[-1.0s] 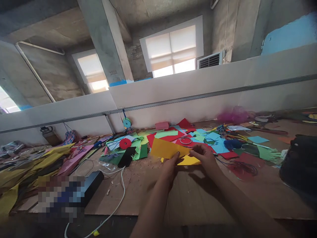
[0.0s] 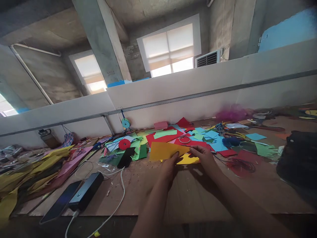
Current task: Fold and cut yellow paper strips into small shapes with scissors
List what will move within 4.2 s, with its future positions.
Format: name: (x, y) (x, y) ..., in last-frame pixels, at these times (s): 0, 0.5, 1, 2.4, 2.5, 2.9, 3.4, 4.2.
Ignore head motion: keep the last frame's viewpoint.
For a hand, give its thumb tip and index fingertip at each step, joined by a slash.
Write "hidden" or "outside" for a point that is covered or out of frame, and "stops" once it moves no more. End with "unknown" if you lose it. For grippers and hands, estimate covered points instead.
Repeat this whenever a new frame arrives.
yellow paper strip: (168, 151) (169, 151) (168, 149) (170, 147) (170, 147) (170, 147) (174, 148) (175, 146)
left hand: (179, 152)/(179, 151) (177, 151)/(178, 150) (178, 152)/(177, 150) (185, 155)/(185, 153) (185, 155)/(185, 155) (183, 153)/(184, 158) (183, 152)/(184, 157) (181, 153)/(181, 157)
right hand: (189, 148)/(190, 149) (189, 149)/(188, 149) (189, 150)/(188, 149) (188, 150)/(190, 153) (188, 149)/(190, 153) (188, 149)/(190, 152) (186, 152)/(187, 154) (187, 153)/(191, 156)

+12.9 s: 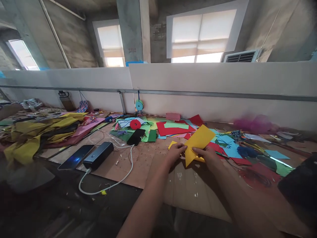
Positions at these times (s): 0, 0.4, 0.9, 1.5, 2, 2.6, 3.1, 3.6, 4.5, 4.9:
yellow paper strip: (198, 143) (199, 146) (199, 148) (199, 153) (203, 154) (191, 146) (195, 139) (200, 140) (199, 143) (200, 143)
left hand: (189, 147)/(188, 150) (189, 148)/(187, 152) (188, 147)/(187, 152) (187, 144)/(186, 152) (191, 149)/(189, 153) (184, 143)/(182, 148) (186, 145)/(185, 149) (188, 146)/(187, 150) (188, 146)/(187, 151) (190, 146)/(189, 152)
right hand: (193, 148)/(192, 146) (193, 148)/(193, 145) (195, 147)/(195, 145) (199, 151)/(196, 149) (202, 150)/(198, 149) (195, 144)/(194, 145) (194, 147)/(195, 147) (194, 145)/(193, 144) (197, 143)/(196, 146) (198, 142)/(196, 145)

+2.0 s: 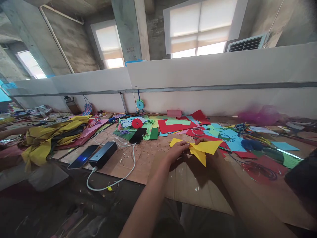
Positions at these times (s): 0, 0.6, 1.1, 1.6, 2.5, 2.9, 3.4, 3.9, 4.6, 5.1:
yellow paper strip: (203, 149) (191, 142) (195, 135) (200, 135) (200, 139) (201, 139) (199, 140) (197, 137) (194, 135) (199, 136)
left hand: (191, 145)/(190, 148) (184, 139)/(183, 144) (187, 141)/(186, 146) (189, 142)/(188, 146) (189, 142)/(188, 147) (190, 142)/(190, 148) (194, 144)/(193, 148) (192, 142)/(192, 147) (190, 140)/(190, 145) (188, 139)/(188, 146)
right hand: (202, 145)/(198, 145) (196, 140)/(194, 141) (194, 142)/(196, 142) (195, 140)/(194, 140) (198, 139)/(197, 141) (198, 138)/(197, 140) (196, 139)/(195, 143) (194, 140)/(195, 145) (193, 143)/(194, 146) (196, 140)/(196, 142)

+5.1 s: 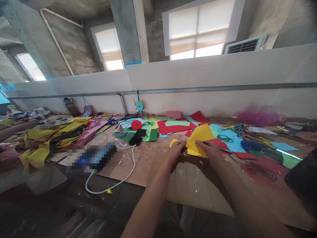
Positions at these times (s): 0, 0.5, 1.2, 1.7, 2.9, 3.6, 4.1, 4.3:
yellow paper strip: (199, 137) (200, 136) (197, 137) (190, 153) (198, 136) (196, 136) (194, 130) (193, 128)
left hand: (187, 140)/(188, 147) (189, 142)/(188, 147) (188, 140)/(185, 146) (190, 143)/(190, 147) (187, 143)/(185, 149) (193, 143)/(190, 148) (192, 138)/(192, 141) (191, 136)/(191, 139)
right hand: (196, 141)/(195, 143) (196, 141)/(196, 143) (203, 136)/(203, 140) (188, 145)/(187, 145) (194, 139)/(194, 139) (193, 138)/(197, 146) (192, 131)/(195, 139) (192, 131)/(196, 137)

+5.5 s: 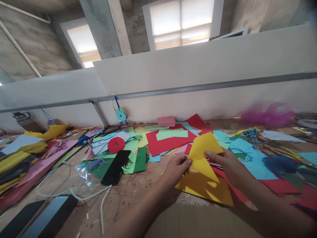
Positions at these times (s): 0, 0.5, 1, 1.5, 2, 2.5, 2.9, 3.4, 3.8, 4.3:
yellow paper strip: (205, 153) (205, 186) (207, 173) (206, 148) (214, 144) (203, 154) (195, 158) (184, 159) (180, 157) (176, 154)
small scissors: (216, 165) hidden hidden hidden hidden hidden hidden (207, 160) (209, 153) (201, 158)
left hand: (194, 161)/(190, 168) (195, 173)/(190, 178) (190, 169)/(182, 172) (195, 158)/(193, 164) (188, 151)/(190, 164) (189, 157)/(188, 156) (192, 166)/(188, 165) (182, 167)/(179, 166) (178, 165)/(176, 164) (175, 163)/(172, 162)
right hand: (206, 151)/(203, 151) (197, 168)/(198, 171) (210, 148)/(216, 154) (201, 154)/(198, 158) (208, 150)/(204, 148) (208, 160)/(200, 140) (203, 160)/(200, 159) (213, 164)/(205, 159) (213, 158)/(214, 160) (207, 158)/(203, 166)

